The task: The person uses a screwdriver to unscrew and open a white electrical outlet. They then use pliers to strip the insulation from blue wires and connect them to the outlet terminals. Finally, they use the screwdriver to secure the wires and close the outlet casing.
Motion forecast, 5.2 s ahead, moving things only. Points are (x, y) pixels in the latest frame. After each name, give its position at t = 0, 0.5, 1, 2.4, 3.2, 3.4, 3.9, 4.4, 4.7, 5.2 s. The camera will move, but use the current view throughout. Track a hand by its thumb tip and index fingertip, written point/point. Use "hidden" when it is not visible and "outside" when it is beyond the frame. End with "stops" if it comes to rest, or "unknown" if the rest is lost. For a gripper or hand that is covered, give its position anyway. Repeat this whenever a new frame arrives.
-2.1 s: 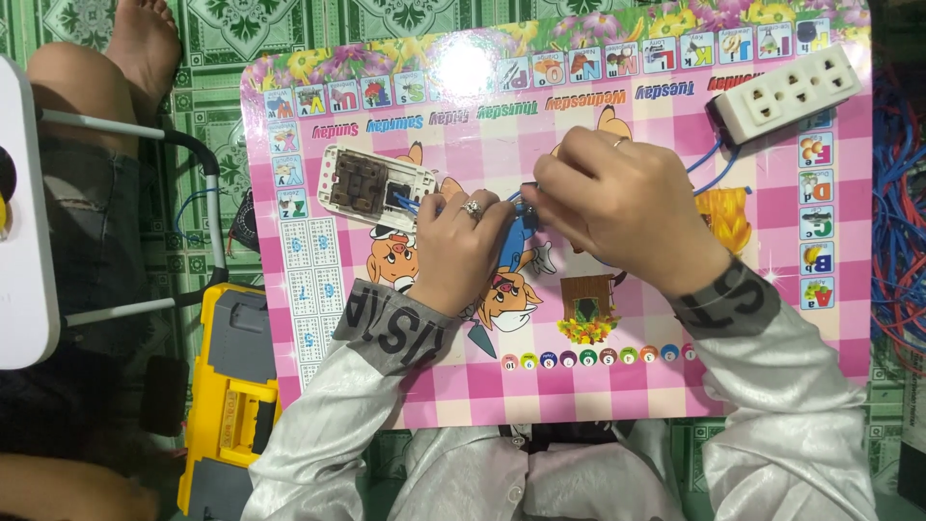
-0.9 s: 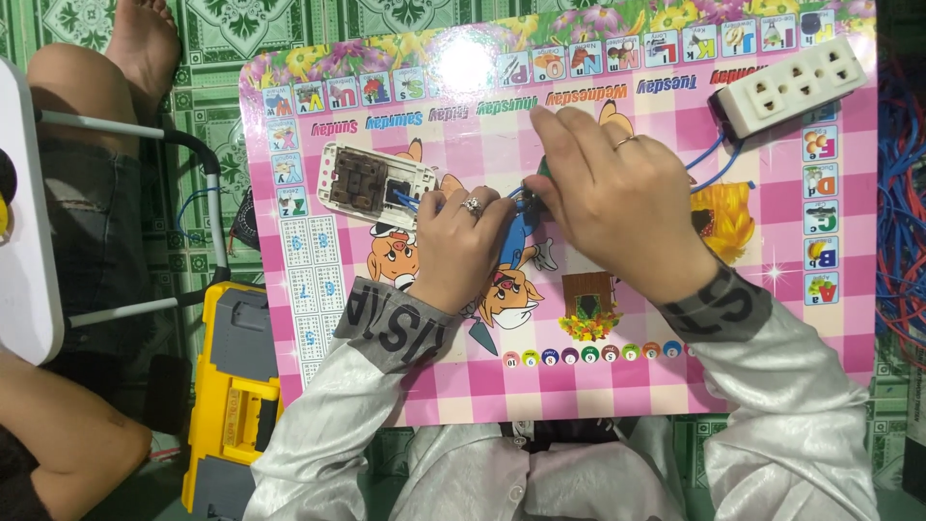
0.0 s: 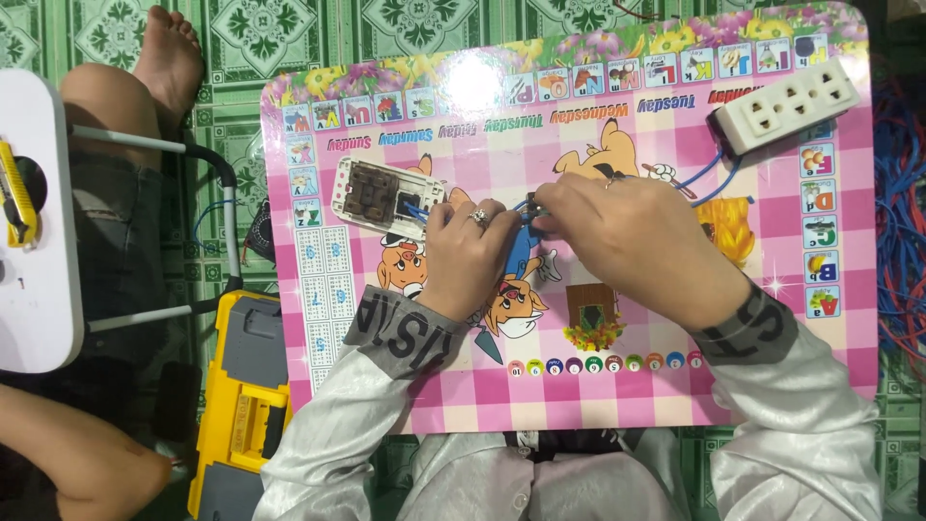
green-handled screwdriver: (534, 207) (534, 206) (571, 148) (567, 192) (549, 212) (553, 214) (558, 202) (559, 197) (552, 208) (570, 197)
right hand: (544, 213)/(557, 202) (545, 217)/(546, 196) (548, 174)/(555, 167) (554, 198)/(586, 185) (557, 213)/(584, 214) (542, 220)/(591, 218) (549, 204)/(550, 173) (529, 196)/(554, 180) (542, 210)/(570, 199) (540, 183)/(599, 197)

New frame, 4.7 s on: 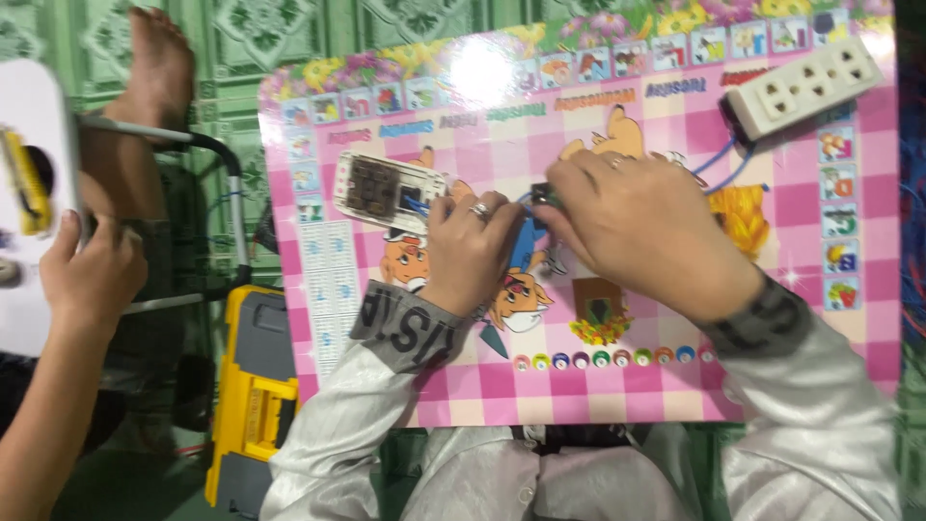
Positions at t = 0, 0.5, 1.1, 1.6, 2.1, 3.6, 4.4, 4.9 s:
green-handled screwdriver: (554, 198) (572, 186) (555, 196) (563, 188) (562, 181) (569, 300) (554, 306) (548, 333)
small black electrical switch block: (543, 198) (548, 204) (545, 214) (548, 211) (551, 214) (552, 293) (582, 310) (580, 300)
left hand: (516, 209)/(516, 205) (519, 205)/(515, 204) (523, 208)/(520, 207) (524, 207)/(522, 208) (523, 209)/(523, 209) (534, 291)/(544, 269) (565, 323)/(574, 301) (587, 352)/(570, 340)
right hand: (544, 201)/(572, 189) (541, 172)/(603, 186) (542, 209)/(546, 196) (541, 196)/(552, 189) (555, 192)/(538, 181) (537, 306)/(541, 293) (548, 322)/(570, 253) (555, 318)/(565, 276)

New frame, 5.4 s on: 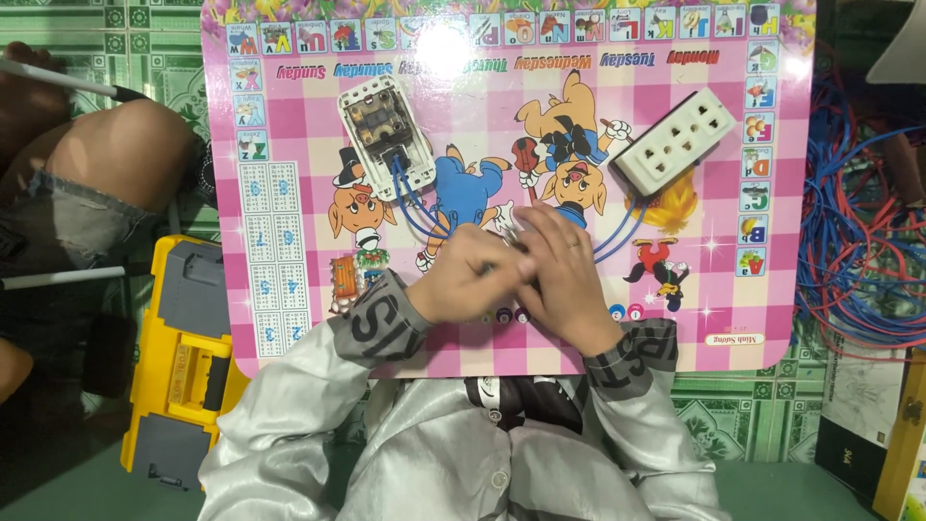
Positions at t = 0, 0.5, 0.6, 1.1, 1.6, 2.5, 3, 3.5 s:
green-handled screwdriver: (459, 250) (424, 209) (414, 199) (453, 234) (466, 258) (457, 253) (442, 250) (459, 257)
left hand: (535, 262)/(519, 301) (429, 217)/(462, 215) (398, 195)/(444, 192) (440, 231)/(475, 235) (472, 258)/(494, 263) (461, 260)/(482, 272) (442, 256)/(468, 251) (464, 261)/(483, 265)

